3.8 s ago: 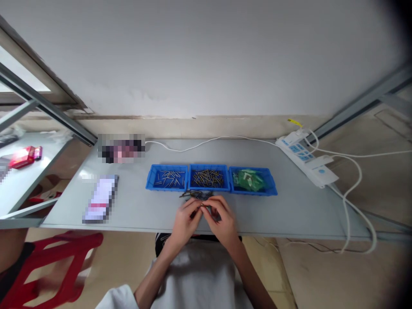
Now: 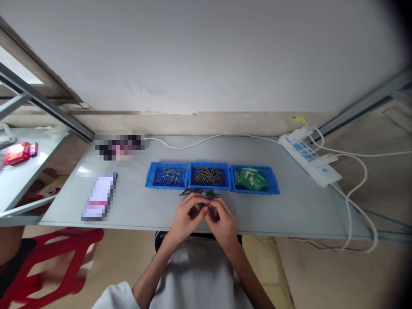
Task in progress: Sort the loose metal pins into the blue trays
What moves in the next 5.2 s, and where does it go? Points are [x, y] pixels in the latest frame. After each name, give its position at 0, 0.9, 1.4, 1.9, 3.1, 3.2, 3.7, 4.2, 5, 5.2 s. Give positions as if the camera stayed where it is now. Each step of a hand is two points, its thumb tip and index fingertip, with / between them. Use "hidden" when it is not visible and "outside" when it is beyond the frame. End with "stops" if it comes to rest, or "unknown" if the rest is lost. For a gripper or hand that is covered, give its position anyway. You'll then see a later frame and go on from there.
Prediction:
left hand: [206, 208]/[209, 205] [204, 208]/[204, 206] [205, 208]/[205, 205] [205, 206]/[204, 206] [192, 197]/[197, 204] [192, 196]/[197, 203] [205, 206]/[207, 207] [205, 205]/[205, 213] [204, 203]/[205, 202] [201, 202]/[204, 202]

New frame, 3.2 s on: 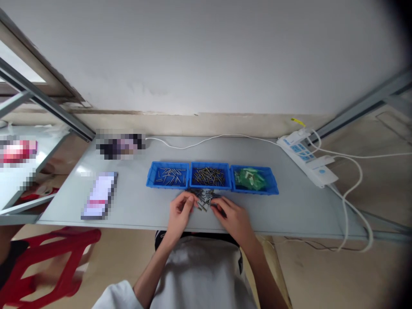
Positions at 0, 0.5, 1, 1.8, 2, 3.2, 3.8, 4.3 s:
small metal pin: hidden hidden [208, 204] [207, 201] [204, 201] [203, 201] [168, 179] hidden
left hand: [193, 195]/[197, 202] [206, 205]/[208, 207] [205, 204]/[206, 213] [205, 203]/[206, 202] [201, 201]/[204, 202] [203, 202]/[202, 203] [167, 184]/[168, 181] [197, 209]/[203, 208]

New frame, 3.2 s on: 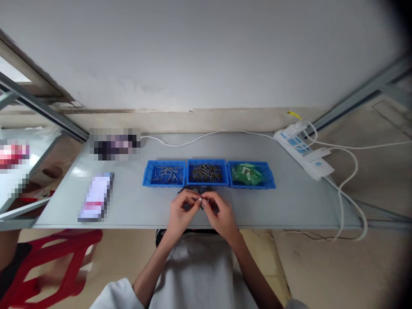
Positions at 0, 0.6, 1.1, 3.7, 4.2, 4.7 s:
small metal pin: [201, 198] [164, 178] hidden hidden hidden hidden
small metal pin: hidden hidden [199, 206] [198, 197] stops
left hand: [201, 199]/[199, 201] [163, 183]/[164, 180] [194, 207]/[200, 205] [197, 197]/[197, 198] [197, 198]/[197, 199] [200, 199]/[198, 200]
right hand: [204, 201]/[201, 199] [209, 203]/[206, 200] [214, 200]/[213, 203] unknown

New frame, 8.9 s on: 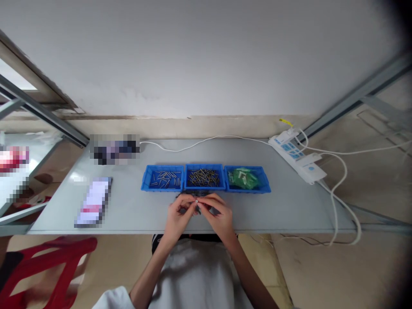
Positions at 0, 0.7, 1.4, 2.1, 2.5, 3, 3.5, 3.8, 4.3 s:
small metal pin: [196, 201] [159, 178] hidden hidden hidden hidden hidden hidden hidden
small metal pin: hidden hidden [207, 203] [202, 201] [201, 201] [200, 200] [162, 182] hidden hidden
left hand: [197, 202]/[194, 201] [157, 182]/[159, 178] [203, 207]/[209, 206] [199, 202]/[201, 202] [200, 202]/[201, 202] [197, 202]/[198, 201] [160, 188]/[164, 182] [197, 209]/[203, 206] [200, 204]/[206, 202]
right hand: [200, 203]/[196, 201] [213, 203]/[210, 199] [212, 206]/[209, 208] [207, 204]/[205, 207] [205, 204]/[204, 203] [210, 202]/[207, 202] [211, 202]/[209, 196] stops

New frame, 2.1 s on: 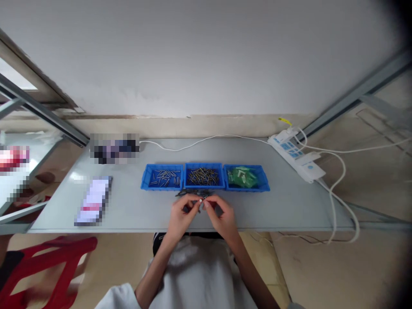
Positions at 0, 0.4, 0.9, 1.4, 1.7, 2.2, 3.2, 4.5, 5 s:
small metal pin: [202, 200] [201, 200] [200, 199] [162, 181] hidden hidden hidden hidden hidden
small metal pin: hidden hidden hidden hidden hidden [206, 199] [202, 200] [201, 197] [172, 191]
left hand: [199, 201]/[201, 201] [200, 201]/[201, 201] [197, 201]/[198, 200] [160, 186]/[164, 180] [196, 208]/[203, 205] [200, 203]/[206, 201] [200, 200]/[201, 201] [200, 199]/[200, 199] [172, 191]/[172, 190]
right hand: [207, 202]/[204, 206] [204, 202]/[203, 201] [209, 201]/[207, 201] [211, 200]/[209, 195] [211, 199]/[208, 199] [210, 199]/[207, 198] [207, 203]/[202, 198] [206, 202]/[201, 197] [213, 198]/[207, 196]

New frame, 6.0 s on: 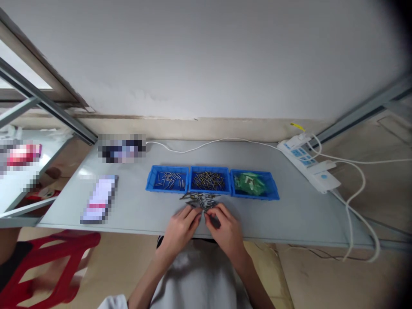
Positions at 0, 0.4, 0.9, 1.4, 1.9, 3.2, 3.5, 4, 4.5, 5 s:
small metal pin: [203, 211] [209, 208] [200, 204] [201, 205] [203, 206] hidden hidden hidden hidden hidden
left hand: [199, 216]/[204, 212] [206, 212]/[210, 210] [198, 205]/[200, 205] [198, 204]/[199, 203] [200, 205]/[201, 205] [196, 201]/[198, 202] [202, 207]/[205, 207] [201, 209]/[203, 209] stops
right hand: [209, 214]/[207, 217] [212, 210]/[211, 212] [210, 211]/[206, 213] [205, 213]/[199, 213] [207, 211]/[202, 212] [208, 206]/[205, 209] [210, 207]/[207, 207] [205, 209]/[203, 209] [207, 210]/[204, 206] [206, 209]/[204, 205]

